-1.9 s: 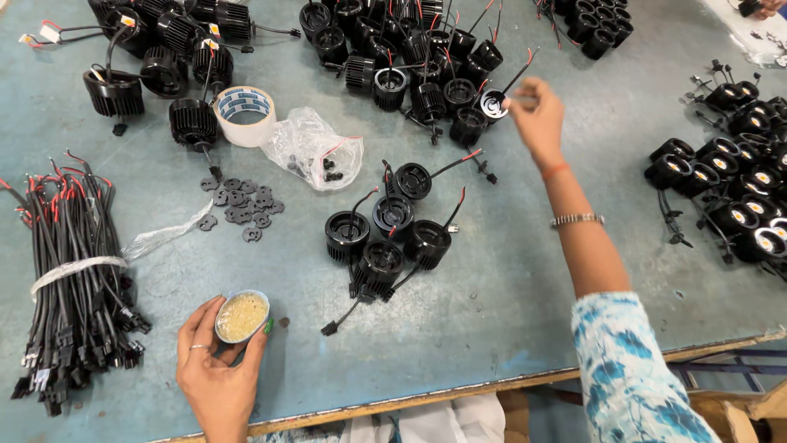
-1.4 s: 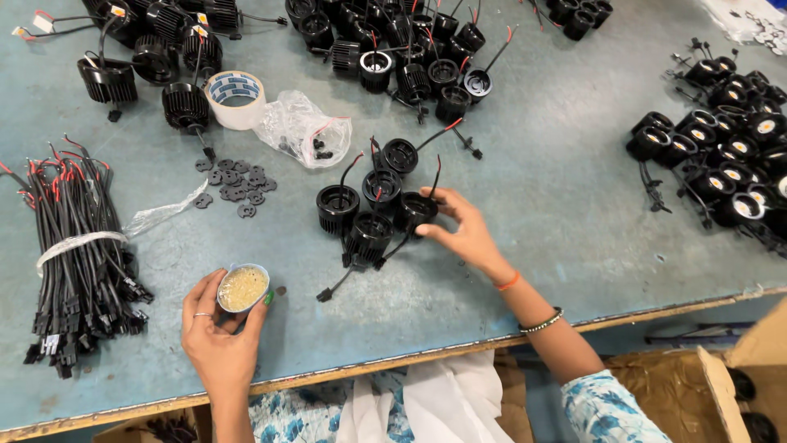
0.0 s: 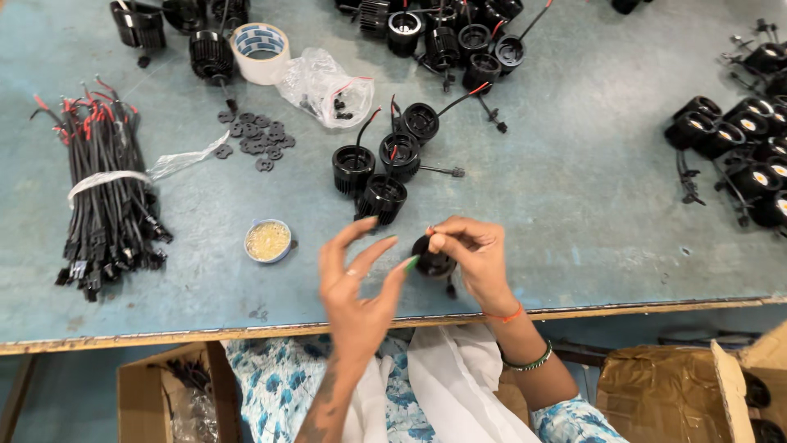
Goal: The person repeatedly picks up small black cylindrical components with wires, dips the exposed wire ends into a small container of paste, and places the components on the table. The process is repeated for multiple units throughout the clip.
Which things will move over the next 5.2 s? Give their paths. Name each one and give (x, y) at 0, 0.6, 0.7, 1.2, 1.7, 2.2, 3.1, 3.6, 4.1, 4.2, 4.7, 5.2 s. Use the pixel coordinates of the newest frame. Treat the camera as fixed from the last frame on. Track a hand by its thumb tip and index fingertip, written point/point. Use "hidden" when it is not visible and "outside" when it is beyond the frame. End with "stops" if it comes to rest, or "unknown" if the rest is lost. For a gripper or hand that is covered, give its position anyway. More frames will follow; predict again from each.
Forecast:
small blue cup of yellow paste: (268, 241) (268, 241) (268, 241) (268, 241) (268, 241) (276, 247) (352, 266) stops
black finned cylindrical housing with wires: (433, 256) (422, 274) (421, 275) (417, 276) (419, 272) (418, 273) (412, 267) stops
left hand: (400, 267)/(391, 242) (405, 248)/(402, 240) (402, 248)/(400, 240) (391, 264)/(389, 255) (339, 258)/(307, 238) (291, 251)/(256, 231) (359, 282)/(342, 241) stops
right hand: (436, 240)/(433, 234) (423, 243)/(420, 240) (418, 249)/(415, 241) (408, 257)/(403, 248) (414, 251)/(415, 245) (409, 256)/(410, 249) (386, 259)/(386, 252) (382, 259)/(383, 252) stops

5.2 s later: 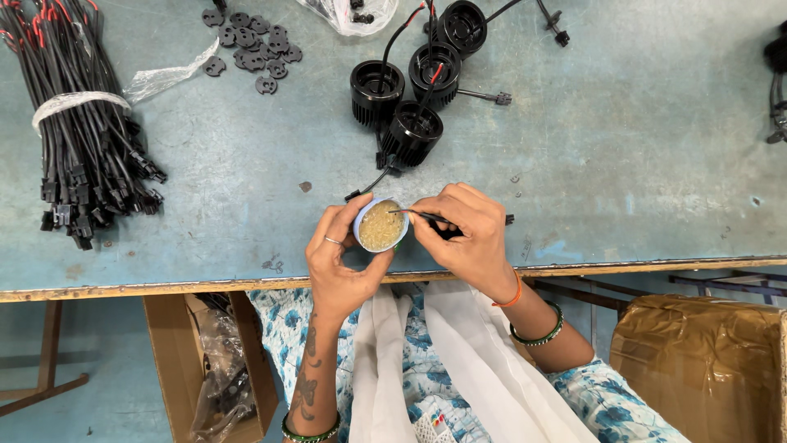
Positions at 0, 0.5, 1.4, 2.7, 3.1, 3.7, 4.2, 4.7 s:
black finned cylindrical housing with wires: (450, 226) (455, 230) (444, 229) (497, 215) (594, 90) outside outside outside
black finned cylindrical housing with wires: (461, 28) (461, 28) (461, 28) (461, 28) (461, 28) (461, 28) (461, 28) (487, 31)
left hand: (390, 241)/(370, 194) (382, 235)/(357, 191) (381, 243)/(359, 199) (378, 243)/(352, 197) (380, 243)/(356, 196) (377, 240)/(351, 194) (377, 240)/(350, 196) (378, 243)/(352, 202)
right hand: (412, 216)/(415, 208) (425, 216)/(428, 214) (418, 217)/(419, 215) (538, 177)/(543, 166) (630, 40)/(634, 37) outside outside (472, 64)/outside

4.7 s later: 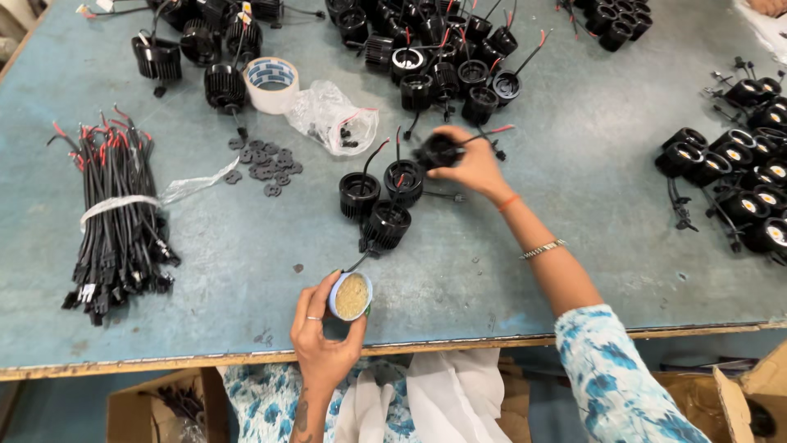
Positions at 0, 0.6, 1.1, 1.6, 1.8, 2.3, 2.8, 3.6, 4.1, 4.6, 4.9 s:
small blue cup of yellow paste: (350, 297) (351, 295) (353, 294) (351, 294) (352, 294) (348, 297) (350, 312) (368, 321) (350, 293) (349, 299) (349, 300)
black finned cylindrical housing with wires: (440, 153) (443, 263) (449, 262) (447, 262) (445, 262) (440, 262) (432, 265) (429, 267) (427, 266) (421, 268) (418, 266)
left hand: (358, 309)/(337, 274) (360, 309)/(338, 273) (362, 305)/(342, 270) (361, 305)/(341, 270) (360, 308)/(340, 271) (357, 310)/(336, 271) (370, 332)/(341, 282) (387, 340)/(355, 293) (360, 308)/(337, 267) stops
right hand: (431, 175)/(434, 133) (439, 294)/(429, 238) (476, 269)/(487, 246) (488, 259)/(493, 250) (471, 267)/(470, 257) (422, 284)/(423, 277) (391, 294)/(391, 288) (396, 291)/(394, 284) (393, 292)/(398, 286) (372, 284)/(378, 276) (366, 287)/(370, 279)

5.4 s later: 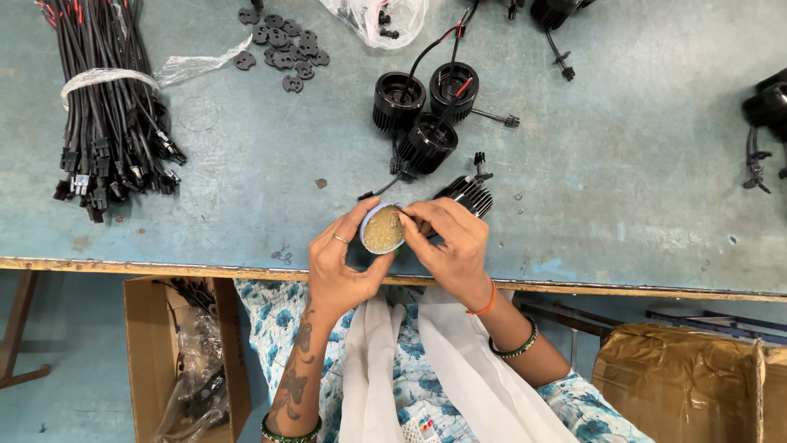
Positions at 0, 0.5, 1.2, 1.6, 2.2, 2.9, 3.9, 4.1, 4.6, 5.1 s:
small blue cup of yellow paste: (382, 229) (377, 223) (374, 221) (375, 222) (375, 222) (367, 219) stops
black finned cylindrical housing with wires: (467, 199) (466, 199) (463, 197) (462, 195) (461, 196) (460, 193) (511, 196) (509, 195) (545, 170) (682, 36)
left hand: (391, 244)/(375, 197) (383, 238)/(363, 194) (375, 231)/(358, 193) (376, 230)/(360, 193) (376, 231)/(360, 193) (372, 231)/(351, 192) stops
right hand: (404, 215)/(409, 208) (422, 217)/(427, 210) (410, 217)/(408, 209) (405, 216)/(403, 209) (404, 216)/(401, 208) (430, 213)/(431, 204) (586, 152)/(589, 143) (537, 192)/(578, 156) (525, 183)/(567, 145) (662, 23)/(718, 19)

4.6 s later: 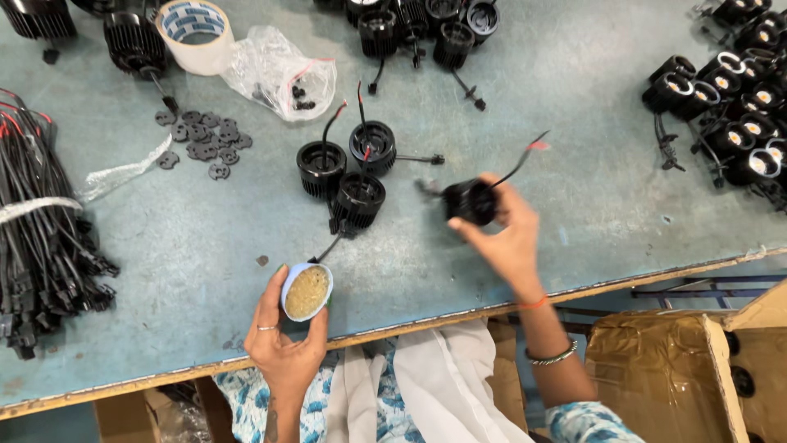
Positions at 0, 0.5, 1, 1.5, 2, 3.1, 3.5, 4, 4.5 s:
small blue cup of yellow paste: (306, 292) (306, 291) (310, 292) (318, 280) (247, 288) (198, 306) (204, 303) stops
black finned cylindrical housing with wires: (471, 202) (566, 56) outside (506, 8) stops
left hand: (318, 299)/(283, 268) (318, 297)/(284, 265) (321, 294)/(296, 268) (322, 290)/(294, 256) (273, 304)/(220, 268) (225, 319)/(170, 288) (230, 314)/(178, 281) stops
right hand: (452, 221)/(480, 179) (544, 51)/(588, 40) outside (492, 68)/(518, 27) (472, 178)/(481, 155) (479, 185)/(476, 177) (481, 184)/(479, 173) (482, 181)/(482, 171) (492, 174)/(488, 168)

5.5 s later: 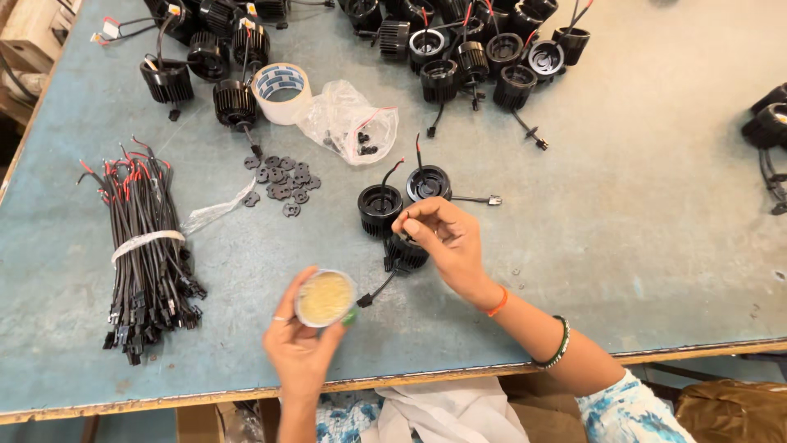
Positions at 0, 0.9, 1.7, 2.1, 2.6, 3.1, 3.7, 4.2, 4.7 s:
small blue cup of yellow paste: (325, 298) (389, 293) (382, 294) (359, 283) (359, 278) (361, 280) (347, 277) (358, 279) (358, 279)
left hand: (344, 319)/(311, 271) (404, 314)/(378, 261) (397, 314)/(373, 263) (372, 297)/(344, 256) (366, 288)/(343, 252) (368, 291)/(345, 253) (354, 286)/(327, 254) (360, 292)/(339, 255) (362, 291)/(339, 256)
right hand: (411, 225)/(407, 221) (393, 251)/(391, 248) (394, 264)/(389, 253) (402, 248)/(405, 241) (379, 266)/(379, 253) (375, 266)/(377, 253) (390, 255)/(380, 247) (387, 262)/(373, 250) (385, 261)/(374, 252)

